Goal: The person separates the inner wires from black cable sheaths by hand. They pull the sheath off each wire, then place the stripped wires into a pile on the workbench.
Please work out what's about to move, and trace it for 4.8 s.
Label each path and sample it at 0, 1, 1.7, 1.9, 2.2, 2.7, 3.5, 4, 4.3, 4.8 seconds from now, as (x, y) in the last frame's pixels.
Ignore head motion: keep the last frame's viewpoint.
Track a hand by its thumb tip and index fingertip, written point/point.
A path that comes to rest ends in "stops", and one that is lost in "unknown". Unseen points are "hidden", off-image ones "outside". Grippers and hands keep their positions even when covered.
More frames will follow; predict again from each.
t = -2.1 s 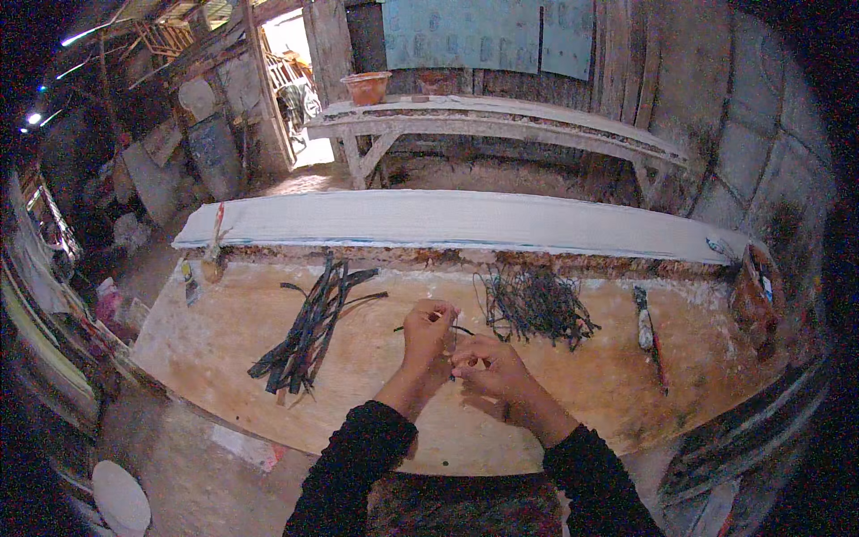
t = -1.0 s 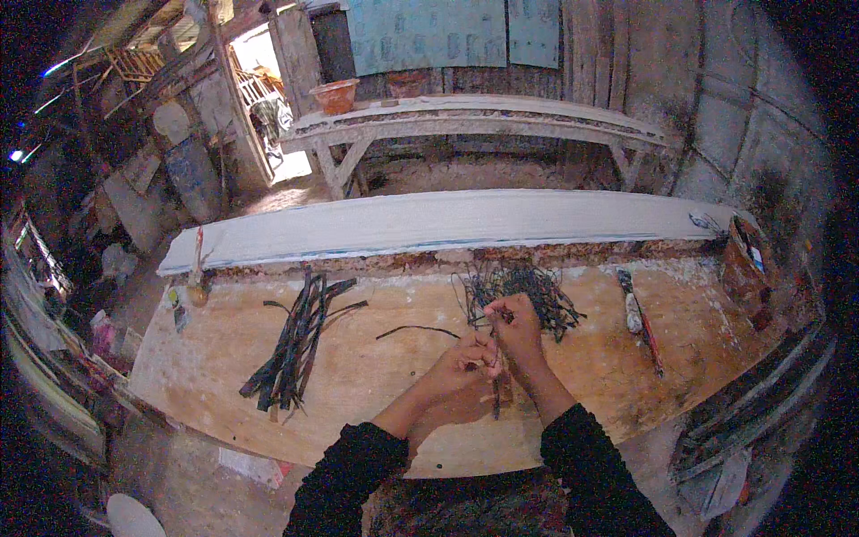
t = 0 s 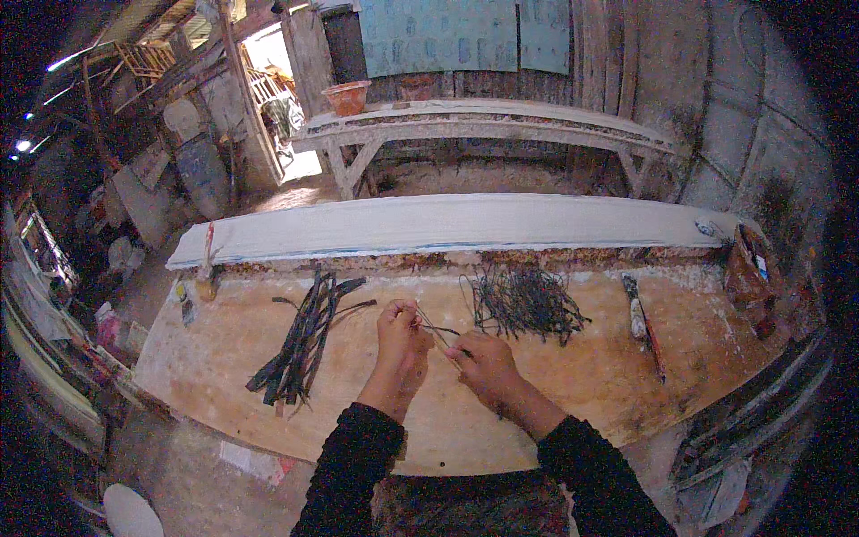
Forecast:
long black cable strip: (451, 332) (460, 338) (464, 322) (457, 309) (460, 298) (471, 253) (470, 294) stops
left hand: (412, 303)/(413, 307) (432, 325)/(433, 317) (431, 327)/(415, 303) (406, 303)/(406, 298) (430, 330)/(417, 308) (445, 318)/(446, 323) (468, 333)/(469, 330) (472, 335)/(472, 331) stops
right hand: (449, 353)/(456, 354) (473, 337)/(477, 323) (479, 323)/(471, 341) (493, 312)/(490, 330) (539, 288)/(528, 298) (496, 308)/(493, 306) (472, 330)/(475, 329) stops

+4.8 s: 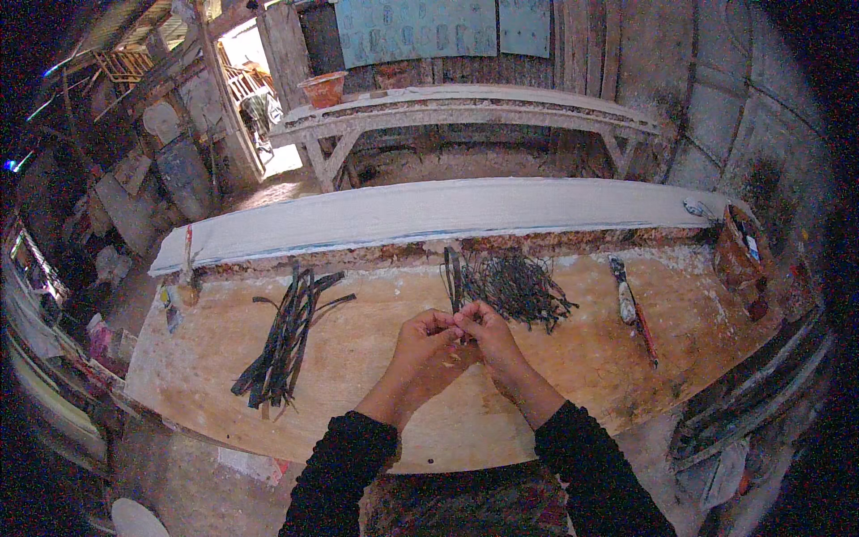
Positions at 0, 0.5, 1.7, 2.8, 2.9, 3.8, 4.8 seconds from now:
long black cable strip: (452, 279) (451, 279) (396, 310) (438, 325) (436, 317) (436, 290) (447, 317)
left hand: (458, 330)/(457, 323) (459, 328)/(454, 323) (442, 323)/(447, 324) (444, 324)/(437, 321) (443, 325)/(436, 321) (441, 329)/(441, 321) (442, 322)/(438, 309)
right hand: (454, 317)/(459, 317) (454, 318)/(459, 317) (455, 324)/(457, 325) (456, 317)/(455, 311) (455, 317)/(451, 311) (443, 350)/(441, 336) (454, 324)/(455, 315)

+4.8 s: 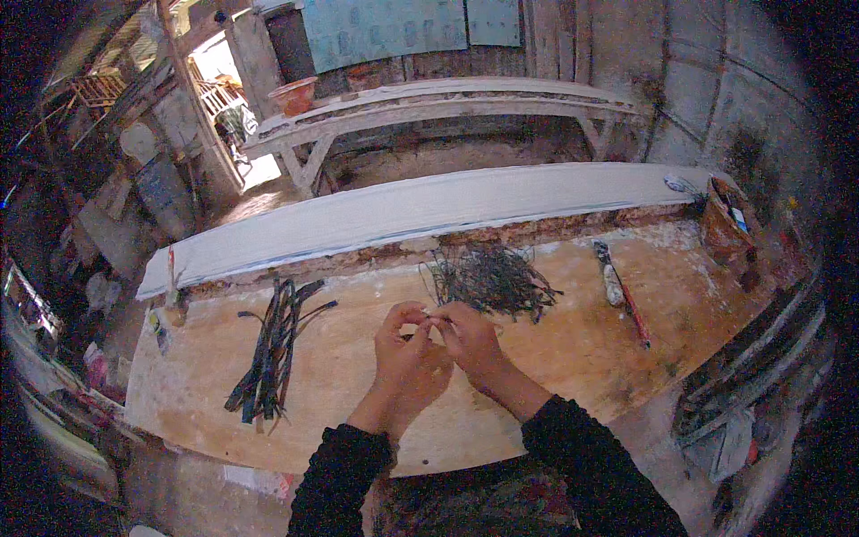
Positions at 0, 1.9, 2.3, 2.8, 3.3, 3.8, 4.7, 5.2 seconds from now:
left hand: (426, 322)/(421, 310) (435, 331)/(423, 315) (433, 323)/(429, 318) (431, 324)/(430, 319) (435, 325)/(433, 318) (438, 324)/(438, 320) (434, 322)/(432, 319) (419, 317)/(417, 316)

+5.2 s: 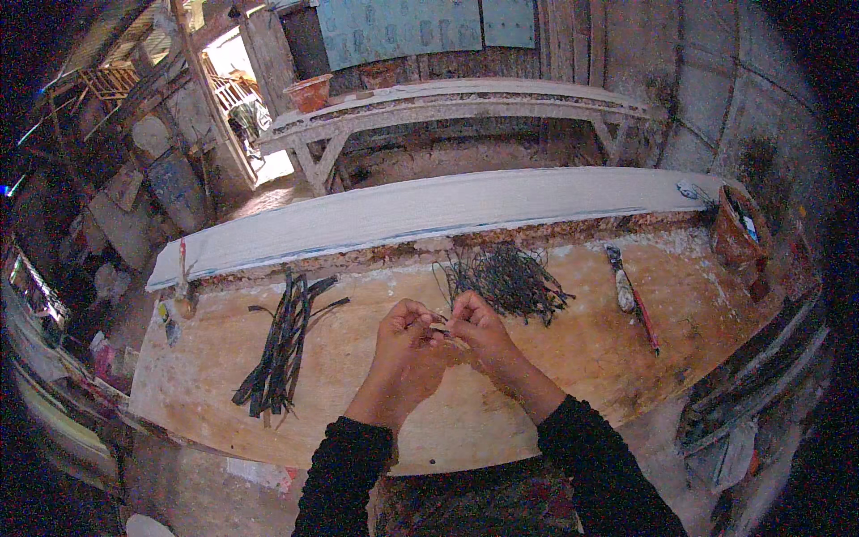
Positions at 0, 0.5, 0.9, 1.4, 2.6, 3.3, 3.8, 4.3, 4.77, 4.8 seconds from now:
long black cable strip: (440, 326) (440, 322) (437, 327) (439, 321) (434, 309) (450, 320) (464, 314) (427, 320) (433, 333) (433, 332)
left hand: (430, 315)/(428, 315) (435, 317)/(434, 316) (435, 319)/(436, 320) (442, 324)/(442, 314) (418, 315)/(418, 311) (437, 322)/(427, 296) (446, 332)/(442, 328) (410, 303)/(406, 303) (423, 312)/(420, 312) (424, 312)/(421, 312)
right hand: (446, 325)/(456, 317) (449, 320)/(458, 316) (443, 327)/(449, 327) (449, 318)/(455, 313) (470, 294)/(464, 285) (462, 316)/(467, 303) (486, 296)/(478, 280) (450, 336)/(445, 339) (450, 366)/(435, 358) (450, 366)/(436, 358)

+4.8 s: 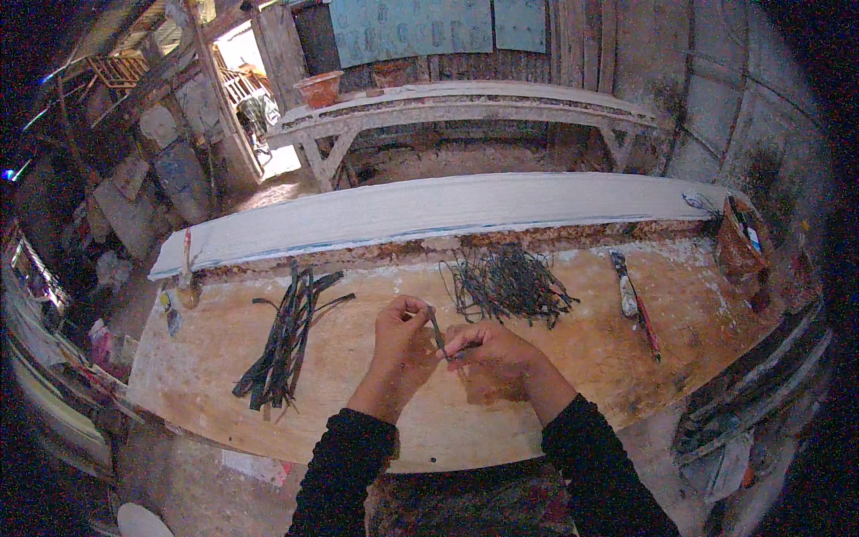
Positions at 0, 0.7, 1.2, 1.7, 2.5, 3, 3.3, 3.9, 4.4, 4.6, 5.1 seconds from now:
long black cable strip: (436, 332) (452, 317) (473, 334) (420, 319) (471, 328) (429, 319) (407, 347) (461, 339) (435, 312) (402, 339) (432, 333)
left hand: (428, 311)/(425, 312) (449, 327)/(447, 324) (463, 356)/(459, 352) (411, 302)/(404, 303) (454, 348)/(450, 346) (400, 324)/(397, 328) (403, 321)/(397, 322) (449, 359)/(447, 356) (412, 318)/(403, 320) (398, 312)/(391, 316) (420, 328)/(416, 330)
right hand: (452, 366)/(439, 357) (465, 315)/(463, 306) (492, 295)/(481, 280) (444, 337)/(442, 341) (478, 299)/(483, 297) (453, 325)/(457, 321) (421, 382)/(419, 373) (473, 307)/(470, 302) (462, 317)/(464, 308) (426, 371)/(420, 354) (445, 348)/(451, 341)

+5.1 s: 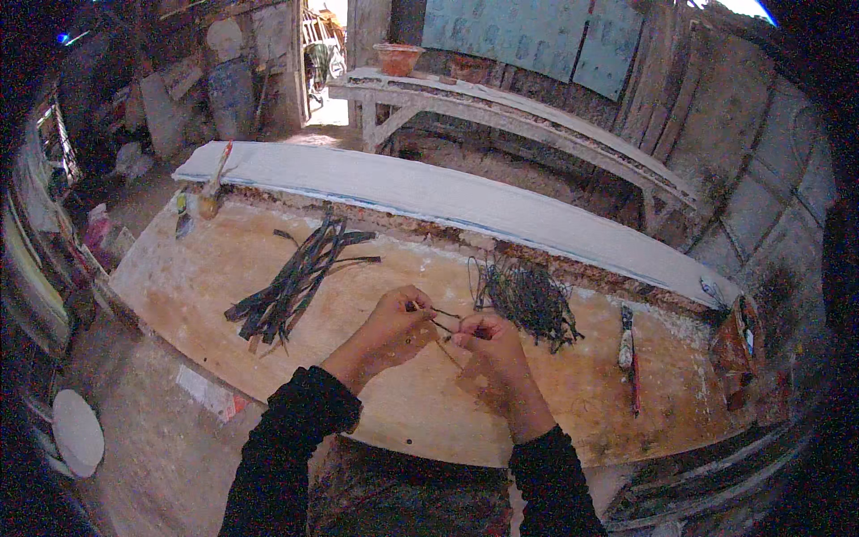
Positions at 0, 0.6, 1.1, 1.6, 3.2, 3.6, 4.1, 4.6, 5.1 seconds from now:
long black cable strip: (446, 321) (464, 321) (420, 324) (447, 322) (430, 339) (459, 326) (473, 340) (446, 305) (420, 333)
left hand: (435, 313)/(431, 314) (445, 335)/(441, 337) (416, 294)/(411, 294) (433, 318)/(430, 317) (426, 308)/(423, 307) (449, 333)/(446, 333) (463, 372)/(463, 372) (422, 298)/(415, 301) (415, 301)/(408, 300)
right hand: (454, 340)/(462, 335) (485, 308)/(486, 306) (432, 348)/(433, 339) (448, 338)/(457, 335) (428, 365)/(434, 362) (464, 323)/(471, 320) (474, 315)/(475, 306) (469, 320)/(475, 318) (423, 363)/(424, 360)

